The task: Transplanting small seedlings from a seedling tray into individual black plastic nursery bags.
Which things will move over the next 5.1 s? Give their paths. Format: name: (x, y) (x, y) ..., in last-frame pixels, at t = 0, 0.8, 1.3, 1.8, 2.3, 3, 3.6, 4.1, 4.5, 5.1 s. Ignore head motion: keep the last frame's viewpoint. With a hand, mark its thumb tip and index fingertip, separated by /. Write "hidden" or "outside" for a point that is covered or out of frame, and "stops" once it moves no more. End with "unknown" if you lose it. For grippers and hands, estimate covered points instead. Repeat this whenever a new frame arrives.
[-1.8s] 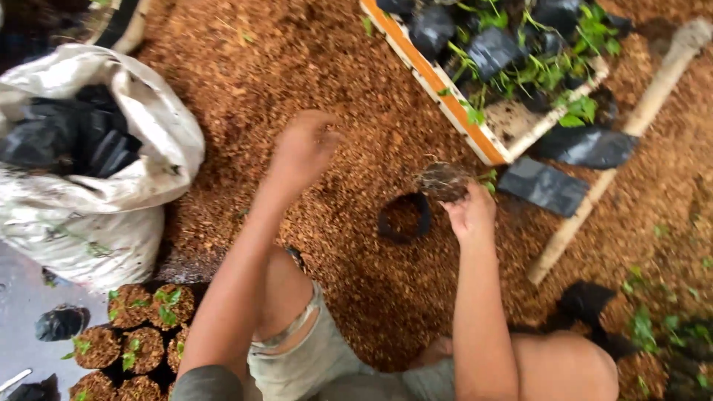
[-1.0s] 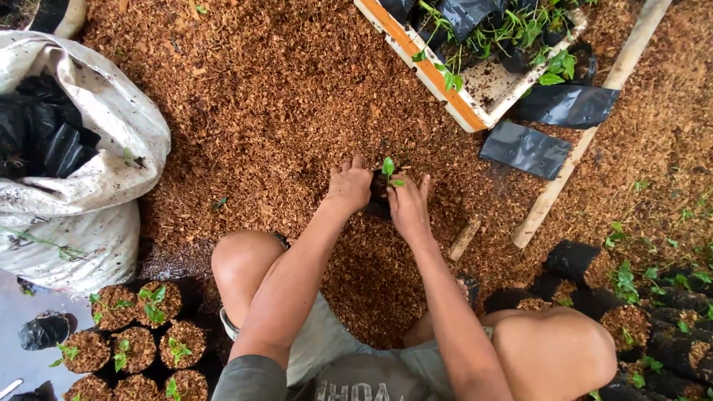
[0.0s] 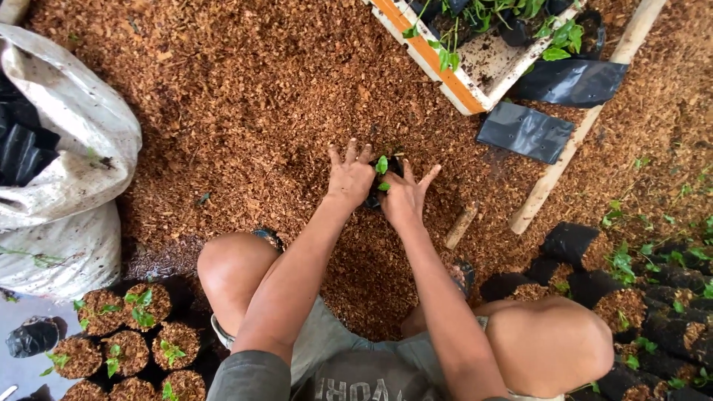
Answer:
small green seedling with root ball: (381, 176) (383, 169) (387, 168) (387, 168) (387, 168) (390, 170) (399, 194) (403, 200) (404, 203) (396, 184)
left hand: (364, 184)/(372, 173) (366, 185)/(370, 177) (373, 190)/(381, 168) (378, 200)/(378, 165) (388, 180)/(385, 170) (381, 187)/(386, 176) (378, 200)/(385, 191) (381, 207)/(389, 198) (382, 210)/(385, 206) (371, 175)/(377, 165)
right hand: (380, 194)/(382, 186) (393, 197)/(390, 191) (402, 207)/(406, 202) (391, 241)/(400, 216) (409, 186)/(412, 176) (388, 215)/(382, 204) (394, 236)/(400, 217) (403, 176)/(394, 164) (371, 153)/(367, 163) (413, 185)/(402, 176)

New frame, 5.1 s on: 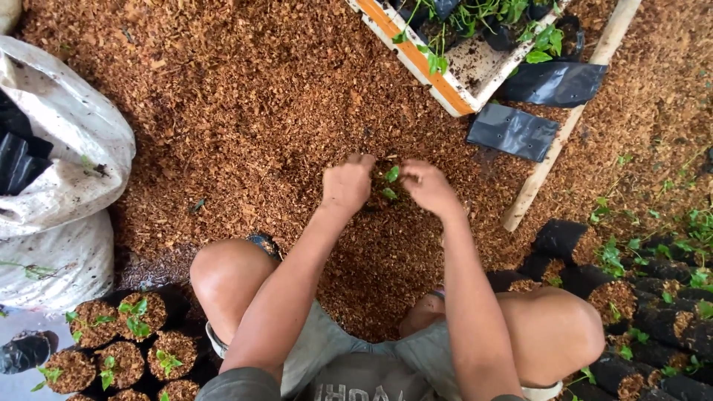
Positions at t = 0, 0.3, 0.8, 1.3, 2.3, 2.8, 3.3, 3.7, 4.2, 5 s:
left hand: (365, 176)/(371, 166) (360, 192)/(359, 181) (355, 200)/(352, 190) (353, 217)/(353, 215) (369, 215)/(367, 206) (366, 170)/(360, 161) (359, 173)/(358, 173) (345, 184)/(347, 177) (358, 192)/(358, 182) (365, 185)/(376, 172)
right hand: (407, 184)/(396, 176) (393, 191)/(389, 177) (387, 198)/(387, 191) (386, 205)/(388, 200) (375, 207)/(385, 210) (392, 181)/(385, 175) (382, 182)/(399, 160) (391, 192)/(391, 193) (390, 204)/(392, 204) (398, 194)/(394, 183)

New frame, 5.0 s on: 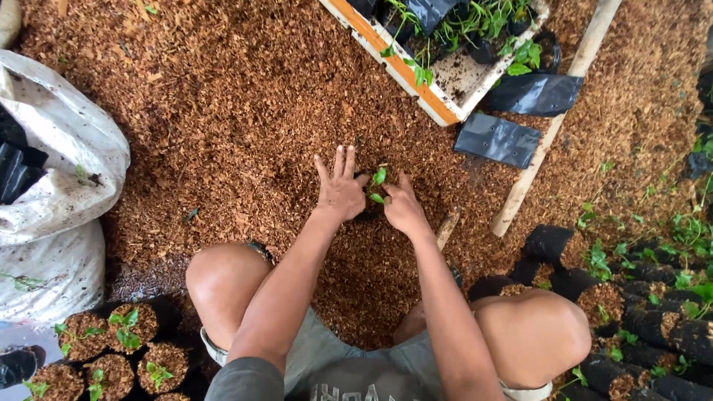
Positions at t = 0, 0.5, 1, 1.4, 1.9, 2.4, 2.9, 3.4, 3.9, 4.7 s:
left hand: (355, 190)/(366, 178) (359, 218)/(362, 206) (351, 215)/(357, 210) (361, 207)/(350, 207) (353, 200)/(352, 181) (349, 203)/(360, 176) (360, 198)/(358, 176) (351, 196)/(360, 184) (344, 183)/(347, 164) (341, 191)/(339, 183)
right hand: (387, 199)/(383, 189) (392, 204)/(383, 197) (375, 224)/(372, 230) (387, 204)/(386, 201) (385, 203)/(384, 196) (374, 189)/(368, 178) (367, 207)/(376, 194) (380, 203)/(378, 198) (372, 189)/(364, 181) (379, 196)/(377, 190)

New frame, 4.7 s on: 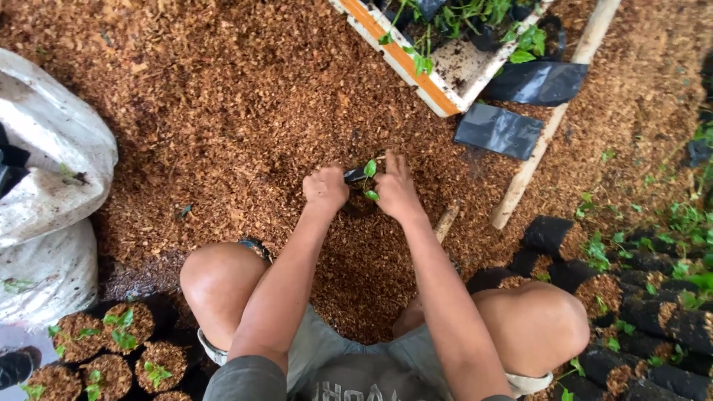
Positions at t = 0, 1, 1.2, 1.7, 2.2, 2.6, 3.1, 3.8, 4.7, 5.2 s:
left hand: (339, 188)/(336, 180) (344, 209)/(354, 205) (358, 211)/(349, 210) (356, 204)/(347, 173) (366, 201)/(364, 177) (366, 199)/(364, 184) (359, 194)/(359, 181) (364, 191)/(359, 187) (359, 203)/(357, 181) (365, 205)/(363, 183)
right hand: (378, 195)/(375, 188) (376, 217)/(376, 220) (380, 208)/(378, 209) (376, 204)/(374, 187) (369, 247)/(386, 228) (380, 250)/(386, 227) (385, 246)/(385, 235) (384, 196)/(387, 179) (377, 210)/(384, 206) (386, 201)/(385, 193)

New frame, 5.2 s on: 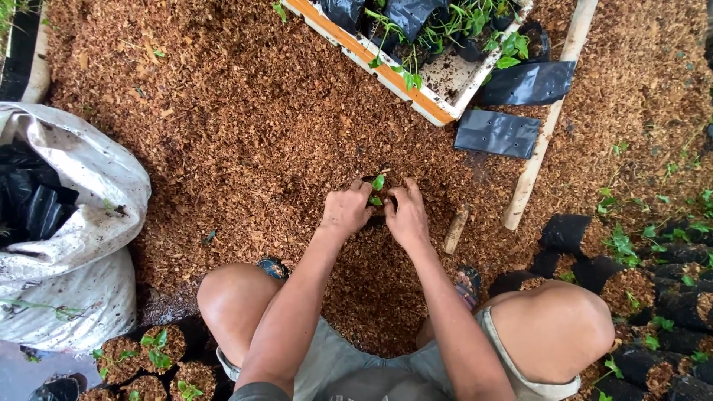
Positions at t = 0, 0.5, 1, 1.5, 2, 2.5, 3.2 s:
left hand: (371, 212)/(367, 191) (367, 215)/(365, 196) (369, 215)/(364, 194) (366, 215)/(367, 196) (353, 200)/(354, 180) (358, 207)/(343, 196) (351, 208)/(342, 186)
right hand: (389, 206)/(388, 199) (382, 215)/(385, 210) (388, 202)/(390, 199) (387, 209)/(384, 199) (405, 207)/(402, 188) (377, 224)/(387, 204) (392, 204)/(400, 198)

